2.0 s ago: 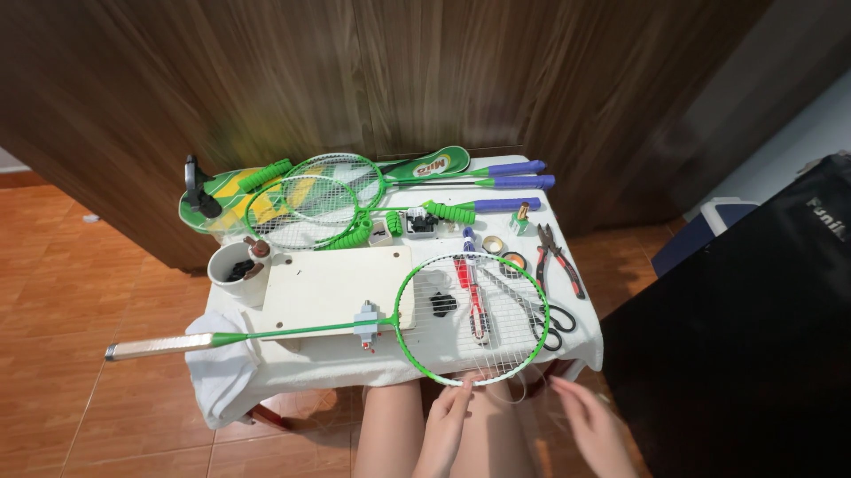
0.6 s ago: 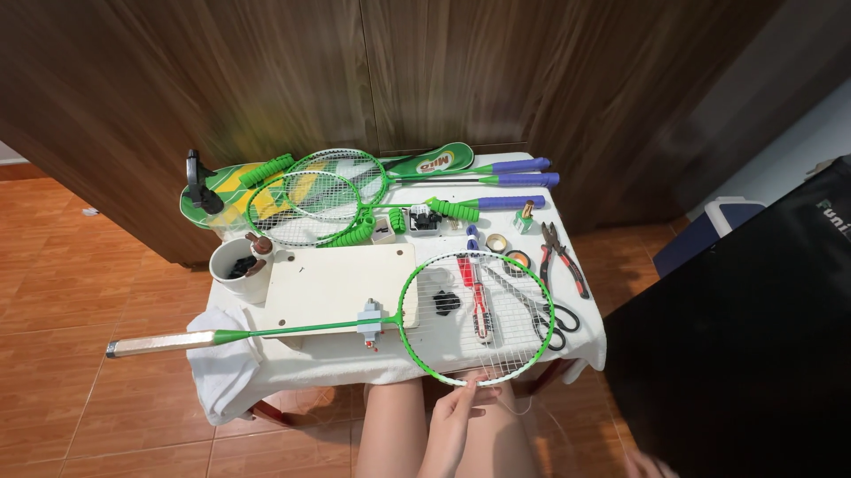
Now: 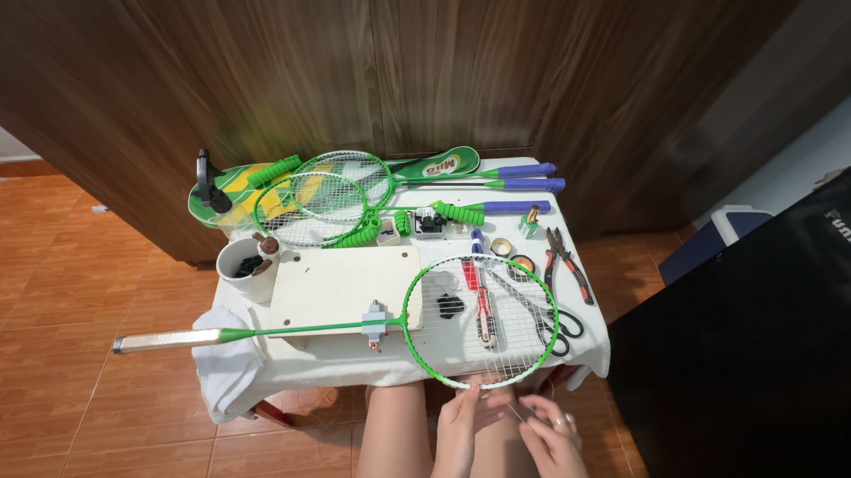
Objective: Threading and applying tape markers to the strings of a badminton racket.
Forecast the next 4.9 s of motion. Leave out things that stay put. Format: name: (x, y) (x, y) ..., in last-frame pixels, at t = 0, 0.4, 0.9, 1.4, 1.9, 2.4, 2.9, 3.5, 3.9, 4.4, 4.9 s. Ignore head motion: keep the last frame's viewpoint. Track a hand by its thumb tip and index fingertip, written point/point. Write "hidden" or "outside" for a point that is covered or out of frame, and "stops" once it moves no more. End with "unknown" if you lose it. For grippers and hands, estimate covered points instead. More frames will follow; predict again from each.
thin white racket string: (512, 409) (515, 408) (533, 400) (532, 405) (527, 397) (528, 409) (525, 407) (523, 406) stops
left hand: (473, 386)/(496, 385) (495, 402)/(501, 421) (521, 426)/(514, 421) (452, 386)/(464, 407) (449, 368)/(457, 394) stops
right hand: (522, 432)/(523, 427) (602, 382)/(629, 342) (492, 260)/(494, 261) (490, 260)/(495, 273) (509, 315)/(494, 316) (507, 327)/(489, 328) (500, 312)/(486, 313) (499, 297)/(482, 302) (500, 285)/(482, 285) (501, 275)/(481, 275) (528, 320)/(516, 304)

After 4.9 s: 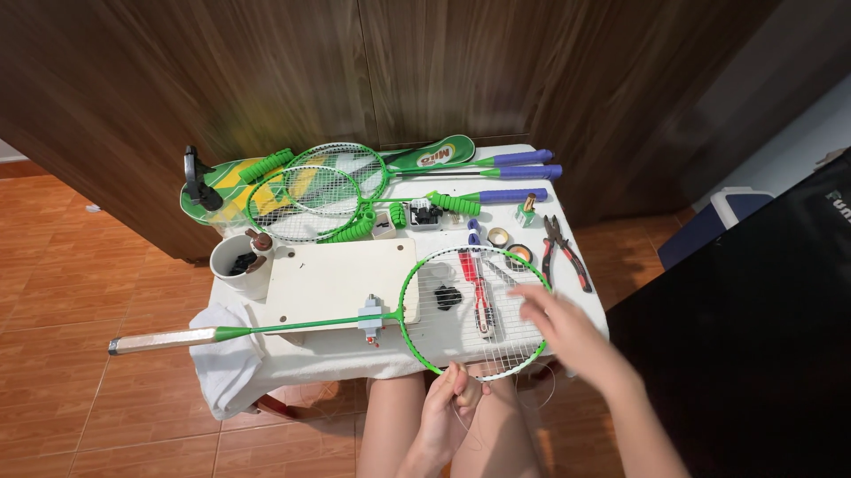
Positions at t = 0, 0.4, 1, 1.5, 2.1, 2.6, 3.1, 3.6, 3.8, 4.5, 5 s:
thin white racket string: (517, 396) (505, 393) (490, 393) (491, 392) (488, 392) (490, 393) (493, 408) (493, 404) (490, 407) stops
left hand: (451, 363)/(456, 391) (442, 386)/(451, 411) (441, 395)/(443, 422) (442, 380)/(454, 400) (460, 382)/(470, 376) (466, 386)/(479, 367) (462, 385)/(477, 368) (451, 374)/(465, 360) (471, 373)/(474, 359) (460, 363)/(459, 360) (465, 366)/(460, 355)
right hand: (525, 311)/(514, 295) (503, 397)/(508, 396) (485, 392)/(500, 401) (482, 391)/(496, 399) (479, 385)/(490, 396) (481, 383)/(493, 383) (494, 367)/(494, 358) (477, 350)/(477, 349) (466, 350)/(466, 350) (472, 367)/(469, 359) (471, 359)/(466, 350)

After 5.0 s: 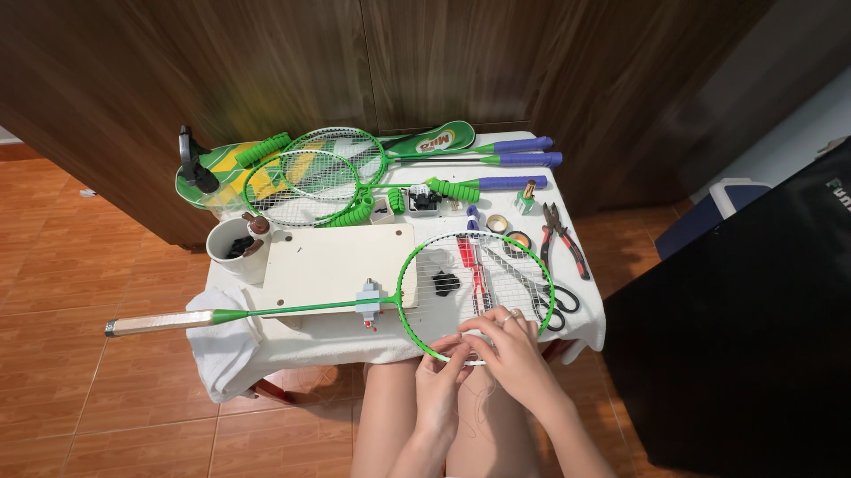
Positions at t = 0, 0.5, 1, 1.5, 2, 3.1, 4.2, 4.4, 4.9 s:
left hand: (462, 347)/(457, 338) (457, 338)/(455, 331) (447, 332)/(449, 330) (453, 332)/(455, 328) (450, 325)/(453, 319) (447, 324)/(442, 319) (438, 320)/(437, 310) stops
right hand: (468, 340)/(463, 332) (453, 322)/(453, 321) (464, 327)/(463, 317) (457, 326)/(454, 318) (455, 314)/(451, 310) (459, 318)/(455, 312) (447, 315)/(453, 310) stops

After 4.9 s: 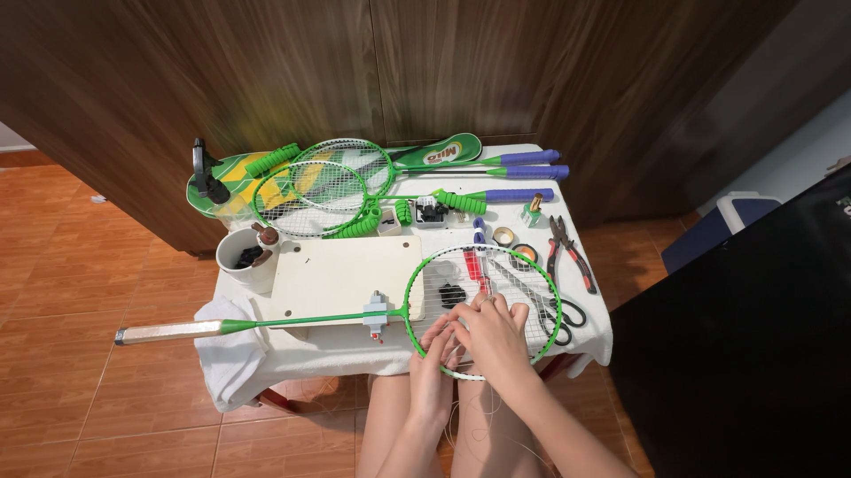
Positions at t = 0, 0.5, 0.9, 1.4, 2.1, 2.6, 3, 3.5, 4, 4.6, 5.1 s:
left hand: (443, 333)/(446, 318) (435, 328)/(443, 317) (425, 327)/(437, 306) (424, 327)/(441, 306) (417, 318)/(439, 297) (421, 313)/(439, 294) (421, 311)/(443, 291) (417, 310)/(447, 291) (415, 308)/(455, 295) (422, 315)/(451, 296) (422, 318)/(447, 298)
right hand: (456, 325)/(456, 320) (447, 310)/(448, 307) (449, 313)/(453, 310) (445, 305)/(445, 301) (448, 301)/(451, 300) (443, 293)/(445, 290) (444, 282)/(443, 281) (451, 273)/(452, 270) (470, 276)/(470, 270) (447, 294)/(450, 291) (446, 293)/(451, 292)

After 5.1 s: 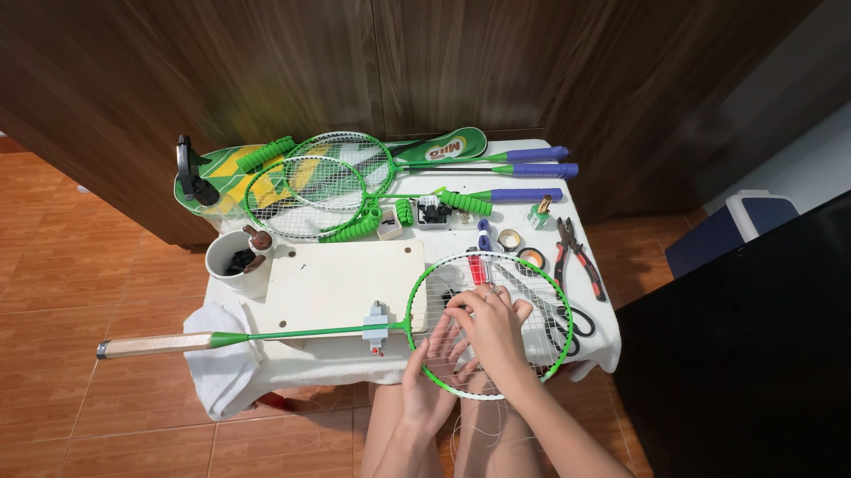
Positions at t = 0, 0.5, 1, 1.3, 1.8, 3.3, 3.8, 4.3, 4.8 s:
left hand: (424, 339)/(452, 316) (421, 335)/(445, 309) (414, 328)/(442, 304) (415, 324)/(444, 311) (413, 322)/(447, 304) (411, 312)/(449, 294) (381, 337)/(450, 305) (422, 324)/(455, 302) (416, 309)/(450, 288)
right hand: (451, 313)/(456, 311) (451, 316)/(450, 311) (455, 312)/(456, 308) (439, 311)/(440, 306) (450, 291)/(455, 290) (452, 283)/(455, 282) (477, 261)/(479, 261) (470, 267)/(482, 260) (460, 286)/(465, 286)

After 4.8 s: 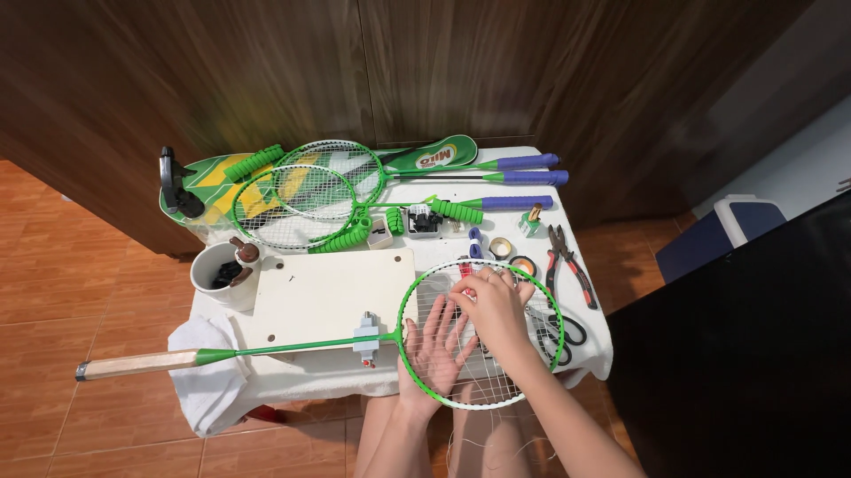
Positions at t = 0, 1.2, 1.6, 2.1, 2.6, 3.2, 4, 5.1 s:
left hand: (408, 320)/(442, 298) (410, 307)/(451, 290) (411, 303)/(449, 285) (412, 297)/(450, 277) (409, 293)/(449, 275) (411, 294)/(454, 276) (416, 292)/(457, 276) (419, 293)/(458, 278)
right hand: (452, 296)/(457, 296) (450, 288)/(452, 283) (455, 287)/(456, 283) (460, 282)/(463, 279) (446, 274)/(454, 272) (461, 254)/(468, 254) (480, 236)/(477, 239) (461, 276)/(477, 278)

